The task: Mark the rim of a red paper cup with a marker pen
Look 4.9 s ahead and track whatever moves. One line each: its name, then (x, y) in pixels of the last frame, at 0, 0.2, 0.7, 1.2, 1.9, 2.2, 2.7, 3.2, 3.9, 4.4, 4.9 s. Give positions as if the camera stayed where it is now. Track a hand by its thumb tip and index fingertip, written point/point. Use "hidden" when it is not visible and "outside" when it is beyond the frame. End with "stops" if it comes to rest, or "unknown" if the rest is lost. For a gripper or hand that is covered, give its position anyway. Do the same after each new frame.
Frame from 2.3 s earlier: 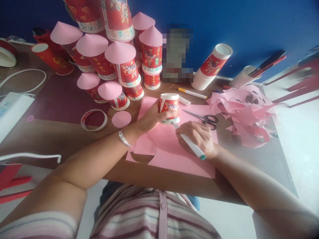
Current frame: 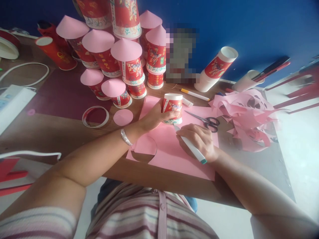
white marker with green end: (192, 147) (192, 146) (192, 145) (191, 145) (190, 145) (192, 144) (197, 143) (194, 147) (193, 146) (191, 148) (190, 148)

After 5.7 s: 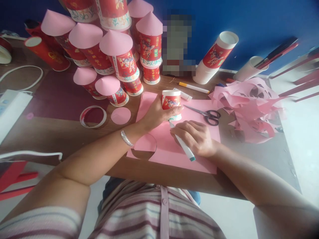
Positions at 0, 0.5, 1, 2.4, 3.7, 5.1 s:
white marker with green end: (183, 143) (183, 143) (192, 143) (190, 139) stops
left hand: (190, 108)/(177, 103) (191, 110)/(175, 101) (180, 104)/(172, 99) (179, 105)/(175, 101) stops
right hand: (176, 132)/(170, 135) (176, 131)/(172, 134) (179, 130)/(174, 133) (178, 128)/(173, 129) (179, 128)/(174, 131) (180, 128)/(175, 131)

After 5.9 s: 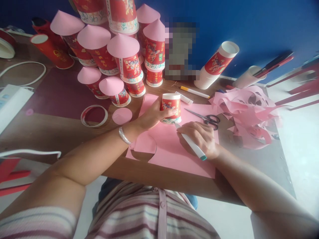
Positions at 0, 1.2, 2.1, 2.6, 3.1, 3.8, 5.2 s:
white marker with green end: (192, 144) (191, 142) (188, 146) (188, 143) (190, 140) (193, 120) (195, 133)
left hand: (181, 110)/(175, 103) (181, 110)/(175, 104) (181, 110)/(177, 104) (179, 110)/(176, 104) (180, 112)/(176, 105) (175, 106)/(173, 102) (174, 102)/(170, 100)
right hand: (180, 131)/(175, 133) (181, 130)/(175, 131) (178, 134)/(173, 135) (178, 132)/(173, 134) (178, 131)/(174, 134) (182, 117)/(182, 111) (181, 128)/(175, 116)

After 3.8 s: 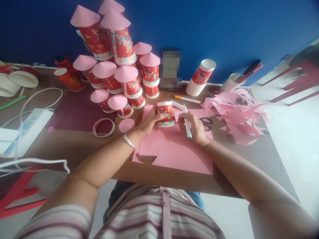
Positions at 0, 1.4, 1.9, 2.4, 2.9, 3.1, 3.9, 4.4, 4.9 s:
white marker with green end: (187, 123) (188, 134) (190, 136) (188, 138) stops
right hand: (178, 122)/(177, 117) (177, 131)/(171, 122) (177, 129)/(176, 129) (176, 130)/(173, 130) stops

